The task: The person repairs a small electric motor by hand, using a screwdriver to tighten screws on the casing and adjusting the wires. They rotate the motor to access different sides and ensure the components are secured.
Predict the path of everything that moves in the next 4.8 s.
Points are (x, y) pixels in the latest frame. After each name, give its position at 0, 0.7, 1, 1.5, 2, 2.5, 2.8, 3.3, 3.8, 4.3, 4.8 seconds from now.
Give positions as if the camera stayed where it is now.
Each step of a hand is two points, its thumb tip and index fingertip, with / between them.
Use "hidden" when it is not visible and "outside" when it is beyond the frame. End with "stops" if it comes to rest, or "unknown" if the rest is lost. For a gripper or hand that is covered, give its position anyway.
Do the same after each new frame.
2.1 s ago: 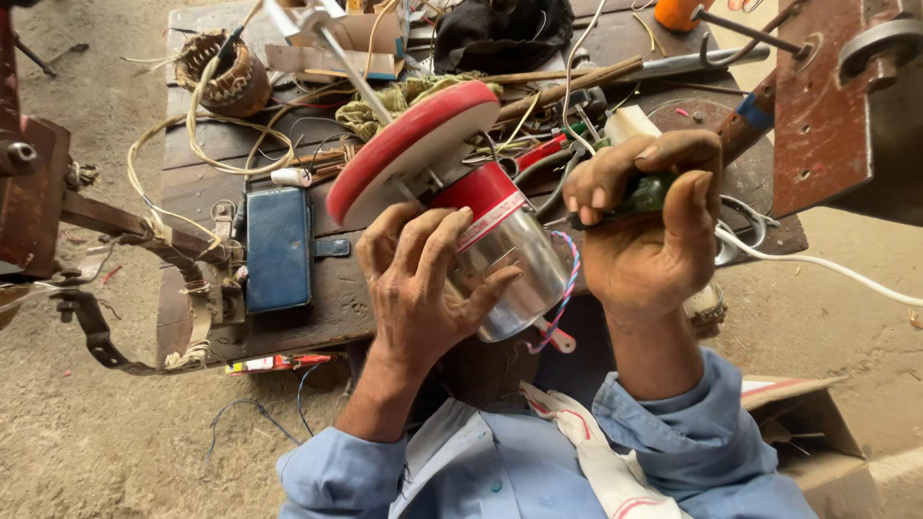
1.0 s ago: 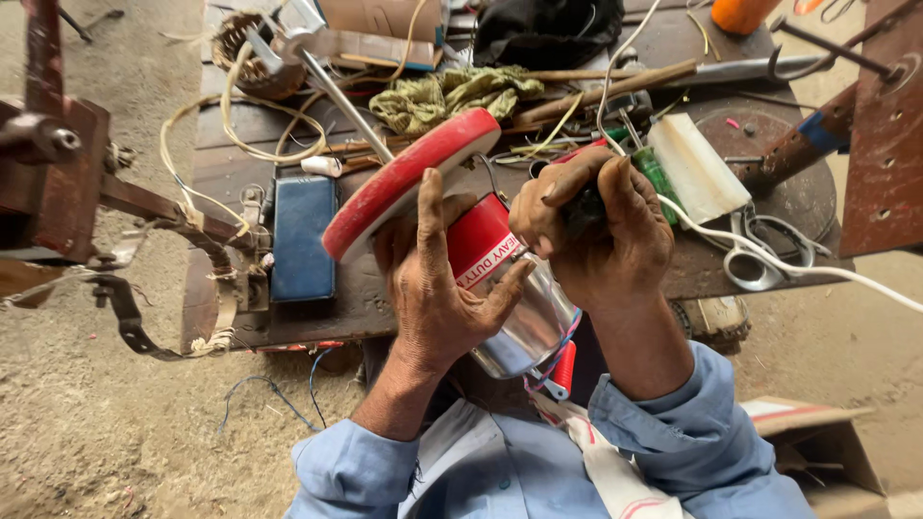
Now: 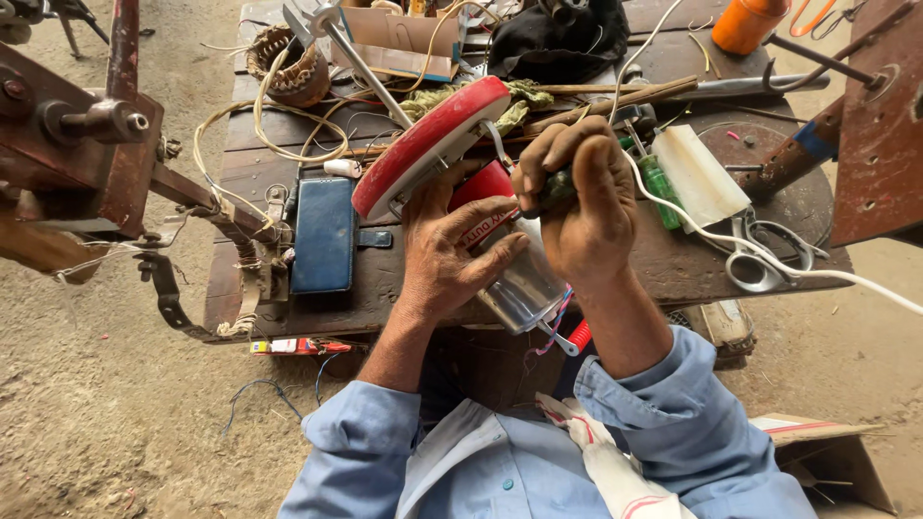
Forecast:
steel electric motor with red disc: (476, 199) (470, 204) (464, 191) (464, 171) (466, 170) (465, 169) (465, 167) (457, 171) (465, 170) (456, 171) (457, 178)
small green-handled screwdriver: (554, 192) (546, 189) (552, 149) (525, 115) (542, 108) (548, 91) hidden hidden hidden hidden (644, 228)
left hand: (527, 247)/(512, 201) (494, 132)/(442, 110) (489, 115)/(449, 101) (481, 87)/(433, 84) (484, 86)/(430, 81) (485, 88)/(430, 83) (481, 88)/(427, 83) (482, 88)/(429, 82) (481, 96)/(433, 86) (468, 90)/(428, 77) (456, 101)/(425, 89)
right hand: (600, 143)/(559, 171) (595, 125)/(554, 152) (583, 92)/(543, 127) (540, 32)/(524, 61) (522, 136)/(532, 89) (503, 119)/(528, 62) (518, 102)/(531, 73) (508, 167)/(519, 159) (522, 190)/(525, 158) (617, 243)/(622, 231) (572, 271)/(599, 220)

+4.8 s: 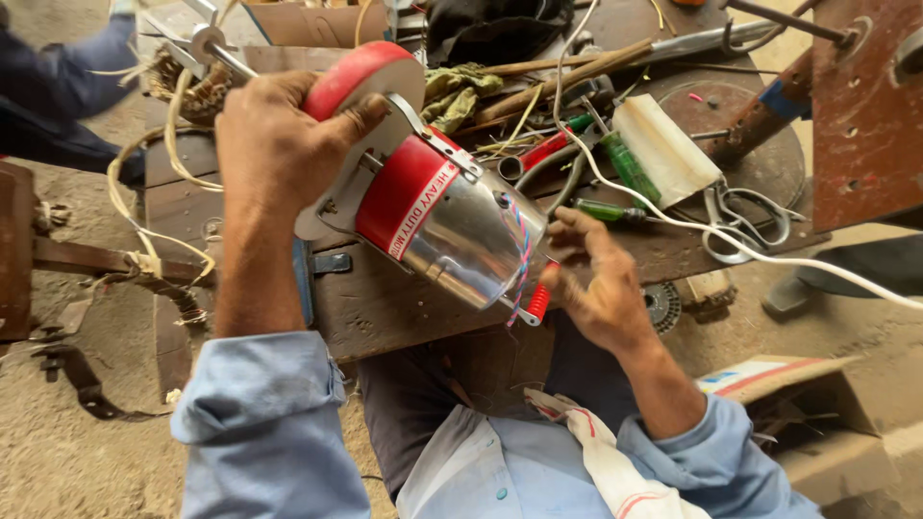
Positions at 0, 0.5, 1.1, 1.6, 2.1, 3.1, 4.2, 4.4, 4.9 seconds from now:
steel electric motor with red disc: (404, 190) (395, 191) (391, 188) (388, 185) (396, 186) (397, 189) (421, 181) (415, 192) (399, 196)
left hand: (388, 105)/(351, 94) (367, 117)/(343, 106) (358, 113)/(331, 101) (360, 106)/(330, 93) (375, 110)/(342, 104) (381, 105)/(347, 94) (410, 102)/(389, 79) (419, 92)/(366, 71) (394, 107)/(337, 67)
right hand: (543, 272)/(565, 210) (490, 326)/(531, 193) (489, 306)/(521, 217) (520, 282)/(465, 266) (512, 297)/(457, 281) (522, 304)/(456, 280) (513, 302)/(465, 272) (512, 309)/(476, 283) (499, 317)/(462, 278)

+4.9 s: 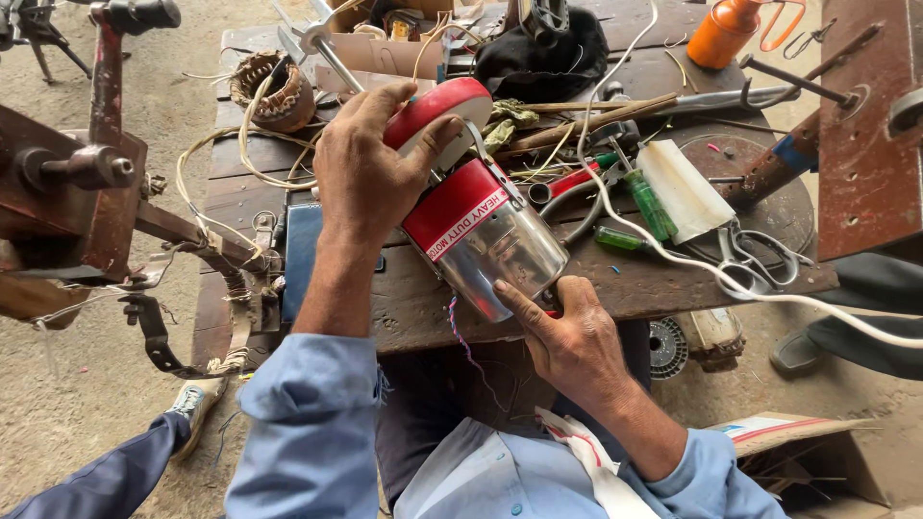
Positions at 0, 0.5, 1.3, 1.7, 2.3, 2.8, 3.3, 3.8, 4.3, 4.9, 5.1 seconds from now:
steel electric motor with red disc: (451, 205) (479, 209) (465, 199) (464, 199) (460, 194) stops
small green-handled screwdriver: (632, 242) (632, 242) (632, 242) hidden hidden hidden hidden hidden (624, 240) (602, 212) (560, 196)
left hand: (460, 127)/(414, 90) (502, 264)/(473, 201) (503, 281)/(475, 193) (503, 281)/(477, 196) (502, 276)/(491, 202) (508, 274)/(489, 206) (508, 278)/(484, 199) (511, 266)/(494, 203) (517, 238)/(514, 205) (507, 239)/(508, 204) (508, 244)/(510, 208)
right hand: (526, 327)/(500, 284) (568, 332)/(595, 278) (628, 211)/(624, 207) (591, 256)/(589, 249) (507, 216)/(508, 210) (502, 210)/(505, 204) (504, 234)/(499, 205) (512, 224)/(509, 197) (629, 258)/(628, 222) (616, 215)/(629, 183) (578, 192)/(572, 161)

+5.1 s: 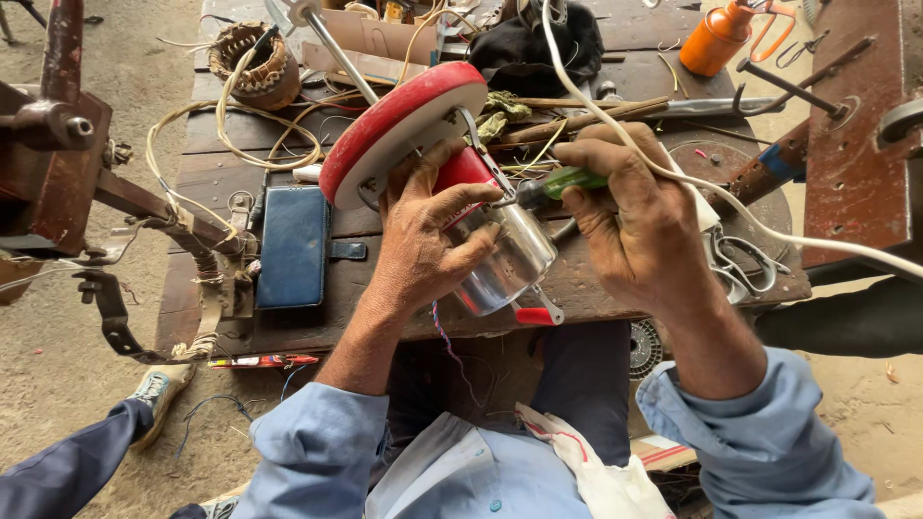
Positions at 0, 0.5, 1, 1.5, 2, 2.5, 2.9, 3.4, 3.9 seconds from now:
small green-handled screwdriver: (551, 187) (528, 189) (517, 184) (503, 187) hidden hidden hidden hidden (552, 207)
left hand: (494, 236)/(498, 199) (481, 221)/(495, 196) (477, 219)/(493, 197) (479, 215)/(495, 188) (481, 214)/(493, 191) (479, 212)/(487, 164) (479, 213)/(483, 162) (479, 213)/(486, 162) (461, 211)/(459, 165)
right hand: (569, 184)/(565, 151) (539, 194)/(527, 160) (531, 176)/(511, 142) (503, 208)/(491, 151) (502, 176)/(493, 135) (497, 180)/(483, 136) (507, 208)/(478, 157) (514, 186)/(498, 150) (540, 213)/(563, 192)

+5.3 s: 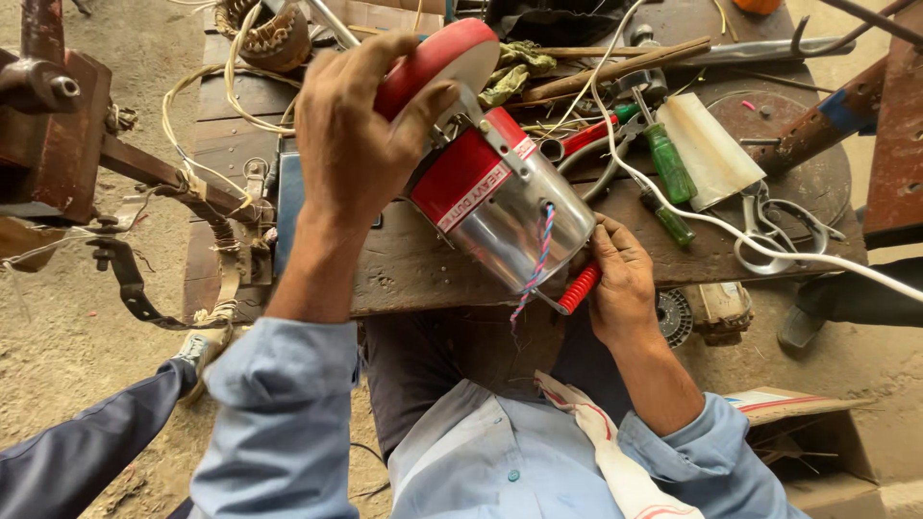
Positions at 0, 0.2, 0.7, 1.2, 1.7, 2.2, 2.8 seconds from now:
steel electric motor with red disc: (461, 166) (475, 152) (476, 156) (487, 151) (483, 148) stops
left hand: (450, 88)/(411, 50) (422, 113)/(393, 65) (544, 262)/(488, 129) (547, 264)/(501, 130) (548, 247)/(502, 123) (543, 244)/(504, 114) (552, 249)/(507, 116)
right hand: (602, 228)/(583, 218) (597, 237)/(580, 218) (594, 252)/(597, 231) (606, 191)/(614, 184) (532, 192)/(529, 168) (528, 192)/(515, 163) (522, 184)/(520, 166)

